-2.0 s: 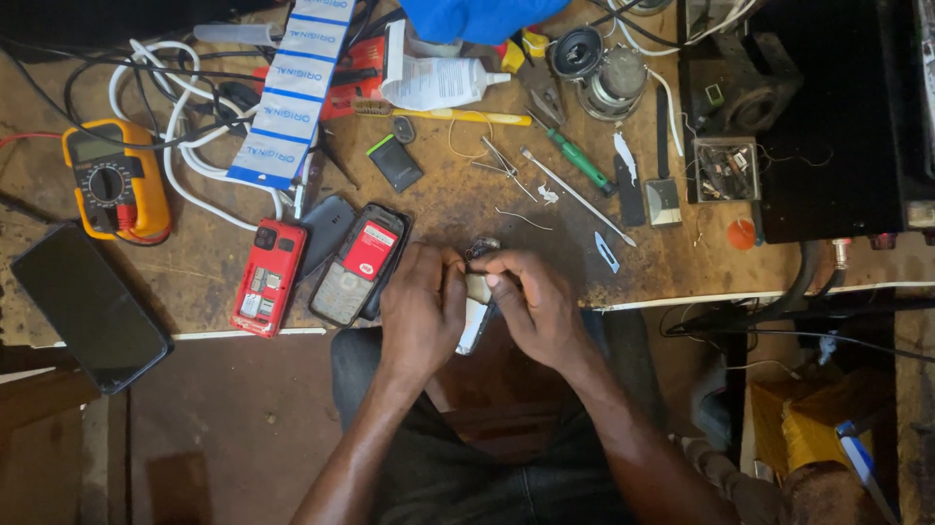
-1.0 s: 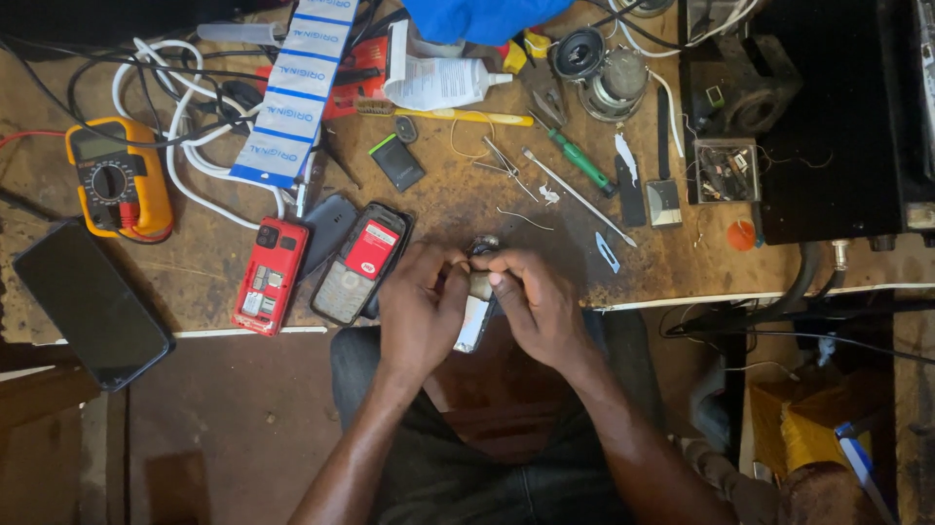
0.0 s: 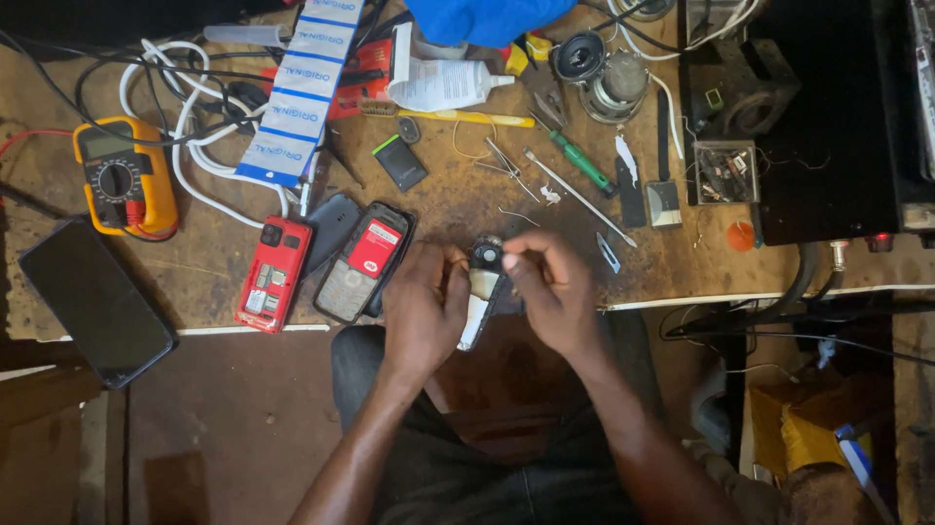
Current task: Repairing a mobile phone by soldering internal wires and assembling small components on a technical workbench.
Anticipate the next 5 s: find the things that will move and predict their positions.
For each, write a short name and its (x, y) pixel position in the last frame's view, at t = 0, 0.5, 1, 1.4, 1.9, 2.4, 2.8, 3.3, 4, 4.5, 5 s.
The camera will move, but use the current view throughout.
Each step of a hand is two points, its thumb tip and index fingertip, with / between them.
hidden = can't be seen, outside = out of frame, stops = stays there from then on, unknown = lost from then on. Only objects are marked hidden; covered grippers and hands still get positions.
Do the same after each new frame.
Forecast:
opened phone board with white keypad panel: (479, 295) (478, 300) (479, 296) (477, 296) (478, 296) (480, 295) (478, 294) (480, 293) (462, 266) stops
left hand: (456, 266)/(464, 265) (458, 267)/(461, 269) (457, 268)/(462, 268) (456, 266)/(461, 268) (456, 267)/(461, 268) (456, 267)/(460, 267) (456, 267)/(461, 268) (458, 268)/(462, 267) (430, 262)/(431, 250) (500, 309)/(505, 295) (497, 304)/(503, 302)
right hand: (511, 257)/(508, 246) (489, 259)/(482, 247) (486, 264)/(480, 256) (478, 265)/(474, 258) (482, 261)/(478, 252) (496, 256)/(496, 260) (497, 264)/(497, 251) (511, 267)/(512, 235) (501, 288)/(498, 251) (529, 304)/(516, 287) (593, 268)/(599, 257)

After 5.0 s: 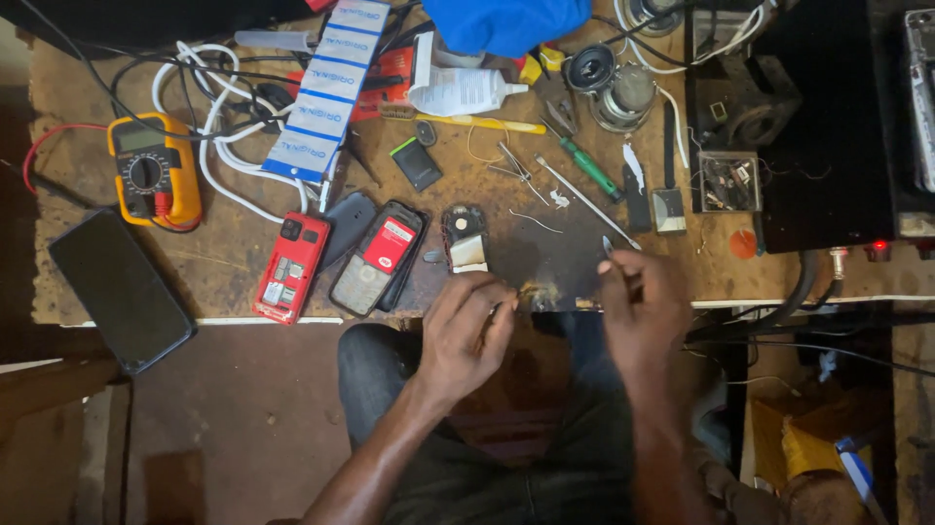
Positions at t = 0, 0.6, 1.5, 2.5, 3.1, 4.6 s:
small scalpel blade: (608, 248) (608, 246) (419, 459) outside outside outside
small piece of black tape: (519, 300) (533, 318) hidden outside outside hidden
left hand: (510, 299)/(516, 298) (524, 323)/(523, 323) (407, 471)/(409, 473) outside outside outside
right hand: (601, 269)/(608, 258) (606, 260)/(623, 257) (441, 450)/(442, 450) outside outside outside

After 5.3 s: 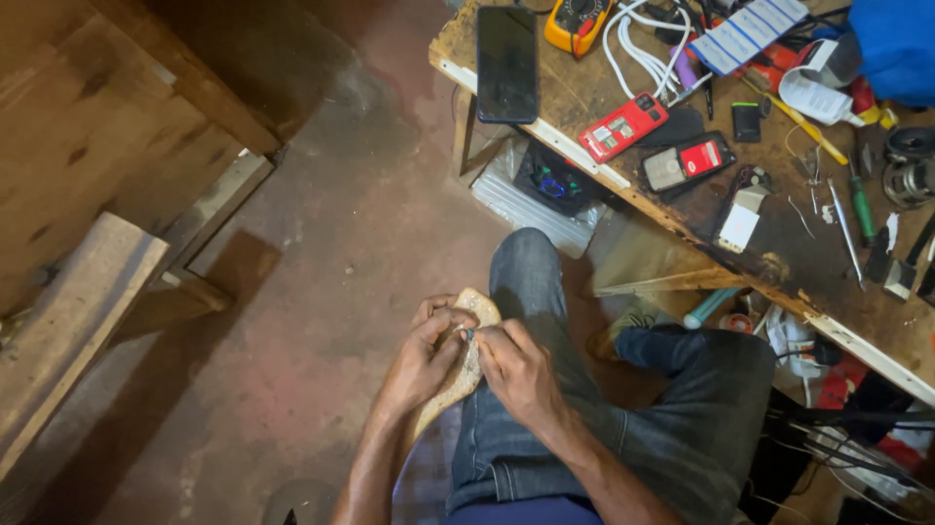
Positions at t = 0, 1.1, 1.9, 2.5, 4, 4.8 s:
small scalpel blade: (469, 334) (472, 331) (471, 332) (474, 335) (826, 264) (822, 266)
right hand: (481, 340)/(473, 338) (482, 345)/(474, 342) (478, 346)/(473, 339) (481, 352)/(477, 346) (835, 278)/(827, 271) (491, 339)/(476, 325)

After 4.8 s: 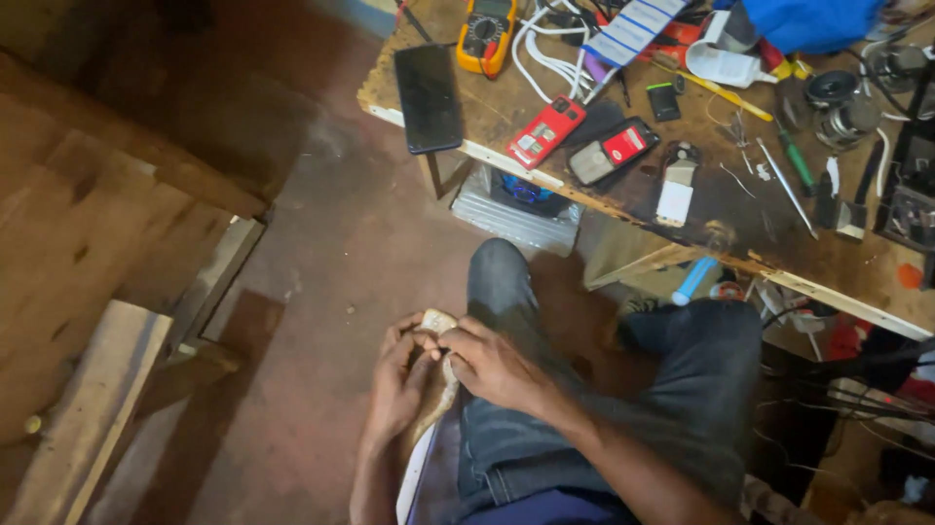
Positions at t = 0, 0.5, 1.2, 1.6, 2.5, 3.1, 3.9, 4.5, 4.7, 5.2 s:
small piece of black tape: hidden (440, 349) (441, 346) (443, 344) (470, 332) (481, 327) (642, 241) (683, 217) (675, 214) (665, 213)
left hand: (432, 354)/(436, 354) (439, 354)/(435, 350) (441, 354)/(438, 350) (442, 356)/(440, 352) (433, 348)/(439, 347) (470, 350)/(456, 331) (637, 244)/(636, 236) (672, 225)/(672, 213) (665, 225)/(666, 214) (657, 223)/(654, 215)
right hand: (457, 356)/(442, 345) (454, 345)/(449, 350) (454, 336)/(455, 348) (454, 336)/(460, 349) (476, 331)/(473, 338) (508, 340)/(484, 329) (702, 274)/(633, 249) (761, 253)/(673, 232) (744, 254)/(660, 231) (729, 255)/(655, 229)

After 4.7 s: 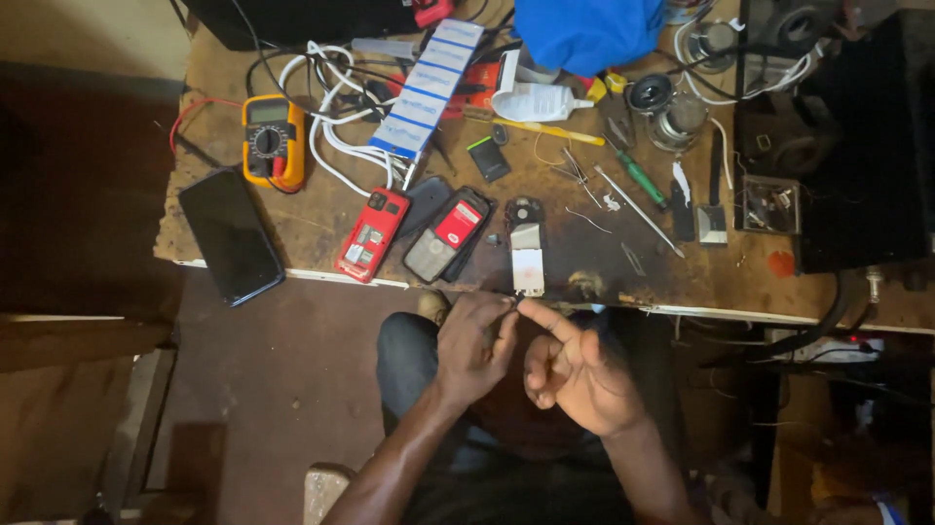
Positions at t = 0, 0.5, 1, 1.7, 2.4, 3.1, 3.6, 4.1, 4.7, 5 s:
left hand: (512, 316)/(508, 306) (505, 312)/(498, 306) (499, 309)/(494, 303) (517, 313)/(503, 294) (506, 254)/(494, 243) (505, 235)/(498, 221) (500, 234)/(491, 223) stops
right hand: (592, 337)/(520, 306) (571, 354)/(512, 308) (552, 346)/(519, 309) (529, 318)/(528, 309) (552, 216)/(544, 218) (536, 209)/(528, 215) (533, 216)/(520, 218) (529, 220)/(519, 224) (523, 220)/(513, 224) (520, 220)/(514, 226)

